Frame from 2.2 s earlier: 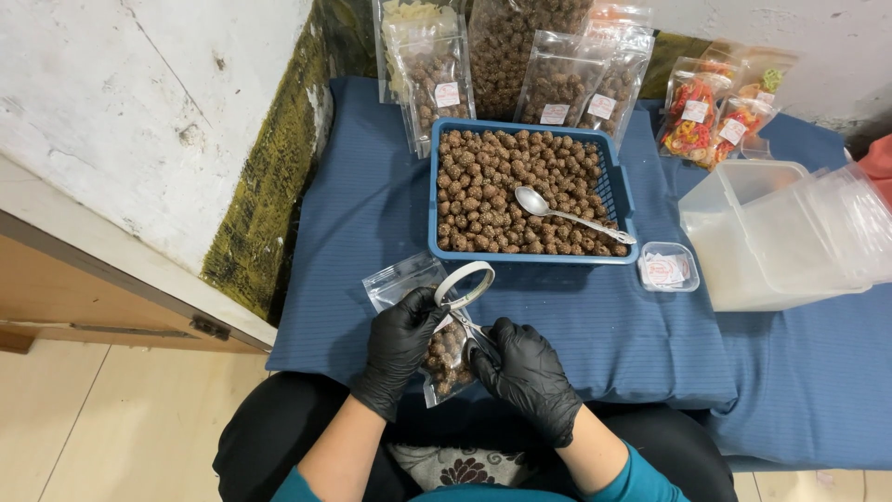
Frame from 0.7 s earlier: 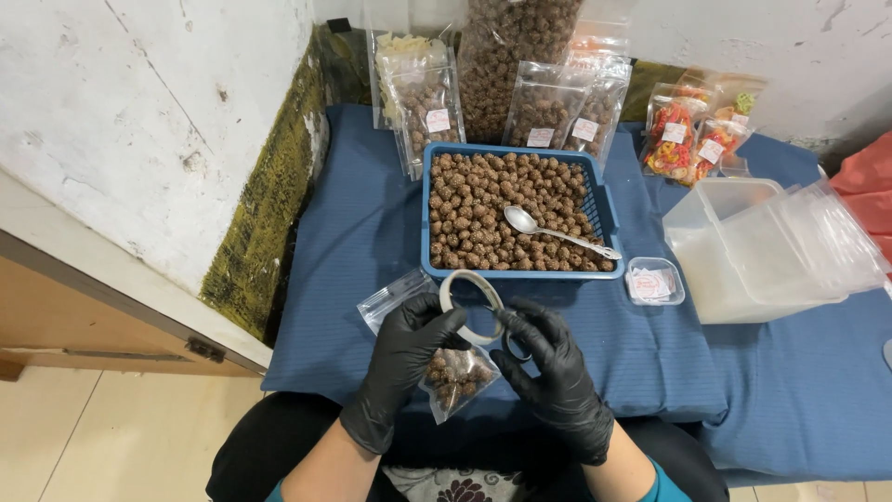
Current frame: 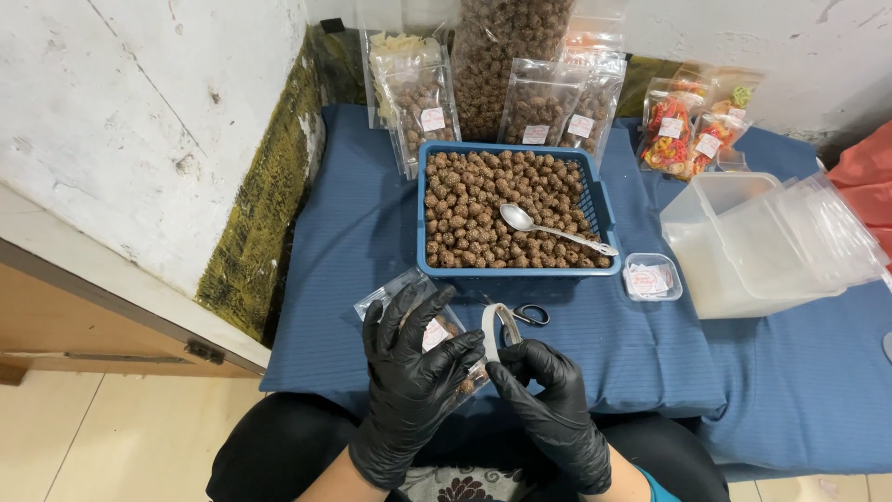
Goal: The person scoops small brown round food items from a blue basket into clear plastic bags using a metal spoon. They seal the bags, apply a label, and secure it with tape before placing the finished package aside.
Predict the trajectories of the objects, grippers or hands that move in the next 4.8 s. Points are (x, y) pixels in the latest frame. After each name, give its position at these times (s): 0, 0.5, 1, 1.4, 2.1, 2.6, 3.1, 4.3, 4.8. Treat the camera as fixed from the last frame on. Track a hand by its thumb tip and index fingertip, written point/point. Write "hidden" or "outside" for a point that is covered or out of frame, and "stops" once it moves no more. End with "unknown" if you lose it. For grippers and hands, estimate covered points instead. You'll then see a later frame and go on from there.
roll of tape: (500, 335) (500, 339) (493, 340) (579, 311) stops
labeled clear pouch of brown balls: (433, 339) (433, 339) (433, 339) (433, 339) (434, 362) (462, 316) (387, 101) (504, 107) (482, 89)
left hand: (479, 344)/(480, 328) (479, 339)/(470, 340) (465, 329)/(462, 321) (383, 328)/(348, 305) (383, 337)/(374, 323) (464, 348)/(457, 319) (396, 151)/(379, 133) (441, 126)/(439, 129) (466, 79)/(439, 66)
right hand: (491, 370)/(498, 360) (488, 372)/(495, 369) (509, 359)/(499, 359) (564, 321)/(568, 314) (442, 384)/(438, 335) (480, 362)/(479, 307) (539, 307)/(550, 277) unknown

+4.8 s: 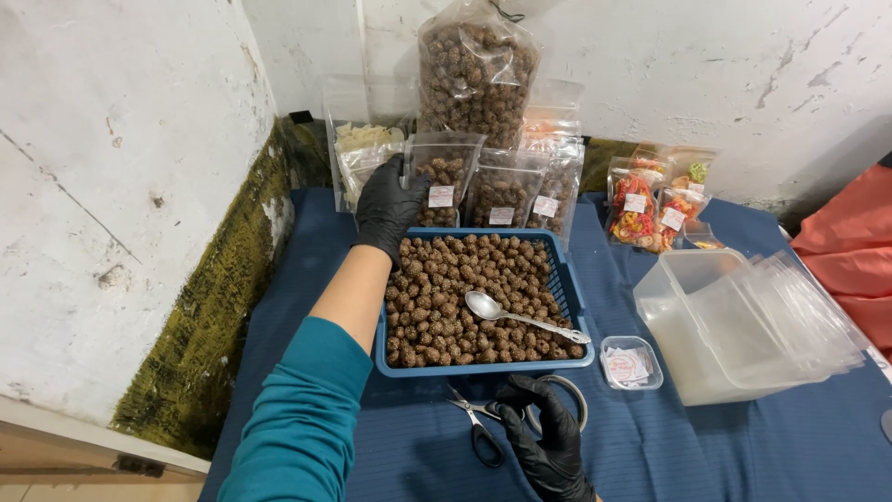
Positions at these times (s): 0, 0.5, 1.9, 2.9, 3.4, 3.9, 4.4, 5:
unlabeled clear zip pouch: hidden hidden (774, 323) (465, 398) (377, 420) (367, 421) (367, 416) (361, 322)
left hand: (428, 171)/(402, 158) (404, 190)/(389, 171) (385, 417)/(374, 387) outside/(388, 424) (457, 464)/(398, 360) (458, 456)/(416, 384) (444, 443)/(397, 371) (431, 363)/(350, 275)

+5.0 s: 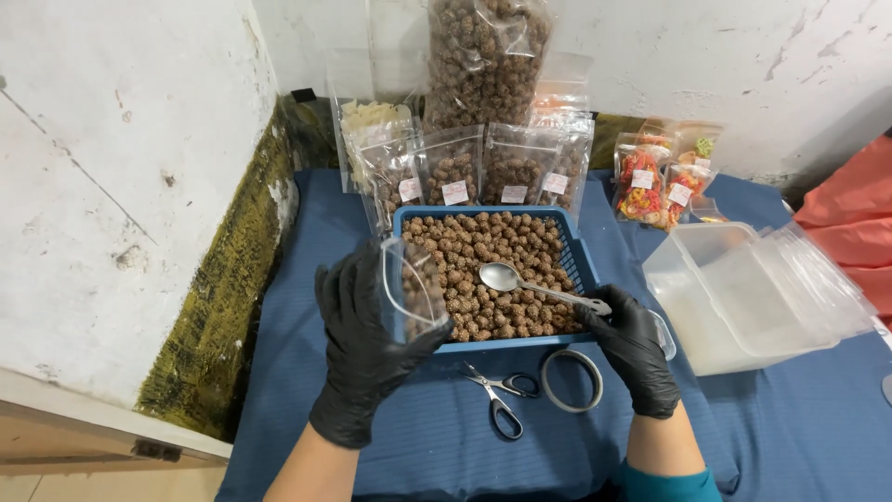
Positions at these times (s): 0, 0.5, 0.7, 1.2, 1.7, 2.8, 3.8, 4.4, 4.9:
unlabeled clear zip pouch: (390, 293) (425, 258) (412, 274) (412, 282) (413, 287) (407, 286) (413, 302) (405, 287) (404, 287)
metal spoon: (535, 287) (577, 275) (566, 283) (558, 276) (548, 271) (550, 274) (522, 278) (572, 254) (580, 269)
left hand: (461, 332)/(378, 245) (498, 284)/(454, 216) (490, 298)/(440, 206) (483, 302)/(445, 215) (488, 299)/(452, 214) (483, 292)/(447, 214) (487, 319)/(468, 228) (485, 294)/(456, 215) (488, 292)/(455, 213)
right hand: (576, 306)/(582, 298) (636, 284)/(622, 275) (622, 285)/(609, 280) (612, 284)/(601, 277) (600, 300)/(589, 287) (596, 292)/(581, 284) (577, 309)/(560, 295) (584, 283)/(578, 258) (628, 290)/(608, 274)

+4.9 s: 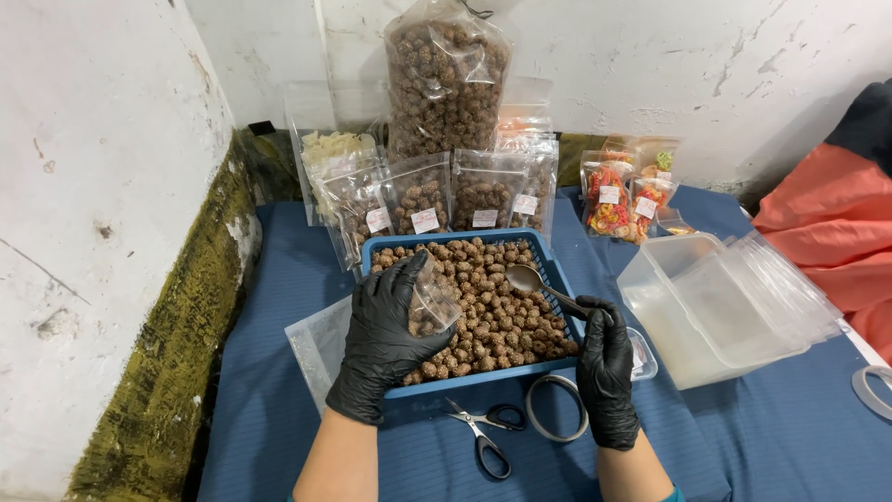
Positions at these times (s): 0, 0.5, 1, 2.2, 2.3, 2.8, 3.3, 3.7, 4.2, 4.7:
unlabeled clear zip pouch: (374, 328) (375, 328) (375, 331) (377, 327) (377, 327) (378, 331) (358, 295) (329, 294) (338, 370) (369, 368)
metal spoon: (555, 293) (533, 300) (500, 314) (540, 309) (540, 306) (500, 314) (492, 323) (405, 358) (437, 335) (513, 304)
left hand: (462, 325)/(423, 245) (455, 330)/(427, 254) (462, 330)/(433, 259) (461, 334)/(433, 255) (460, 333)/(434, 256) (463, 332)/(436, 258) (412, 288)/(355, 234) (383, 291)/(318, 225) (393, 367)/(326, 305) (430, 374)/(384, 302)
right hand: (604, 313)/(583, 297) (578, 317)/(562, 307) (555, 345)/(542, 328) (586, 315)/(572, 311) (586, 316)/(571, 311) (546, 352)/(536, 332) (551, 357)/(531, 339) (446, 402)/(423, 368) (480, 379)/(462, 349) (550, 344)/(533, 318)

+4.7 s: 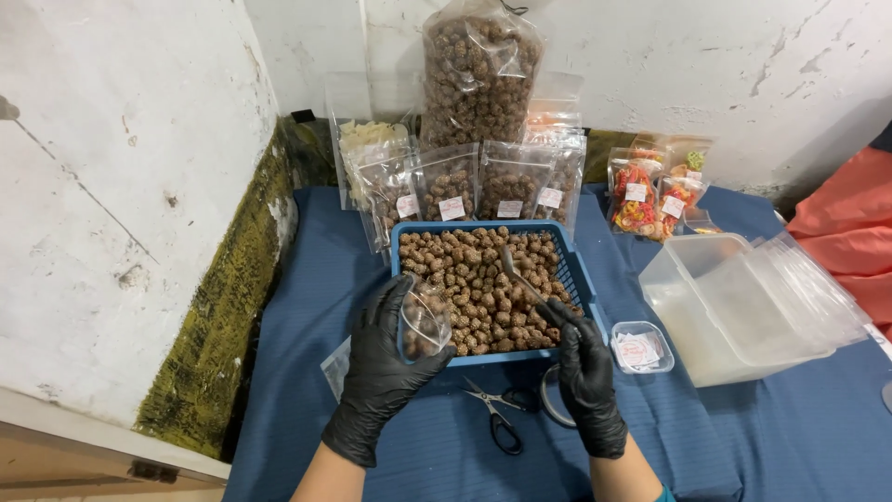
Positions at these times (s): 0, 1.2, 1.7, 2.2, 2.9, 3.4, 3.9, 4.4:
unlabeled clear zip pouch: (394, 339) (399, 352) (401, 350) (401, 351) (398, 349) (393, 353) (392, 356) (399, 360)
metal spoon: (532, 289) (564, 302) (556, 307) (541, 305) (573, 313) (546, 312) (537, 311) (519, 328)
left hand: (451, 349)/(411, 279) (469, 359)/(433, 291) (468, 358)/(431, 292) (471, 357)/(435, 293) (458, 355)/(429, 290) (454, 360)/(433, 292) (459, 353)/(428, 290) (469, 361)/(437, 295)
right hand: (566, 328)/(551, 303) (600, 319)/(592, 309) (593, 320)/(582, 310) (587, 321)/(579, 311) (611, 325)/(604, 318) (585, 316)/(575, 310) (578, 326)/(566, 315) (567, 352)/(549, 339)

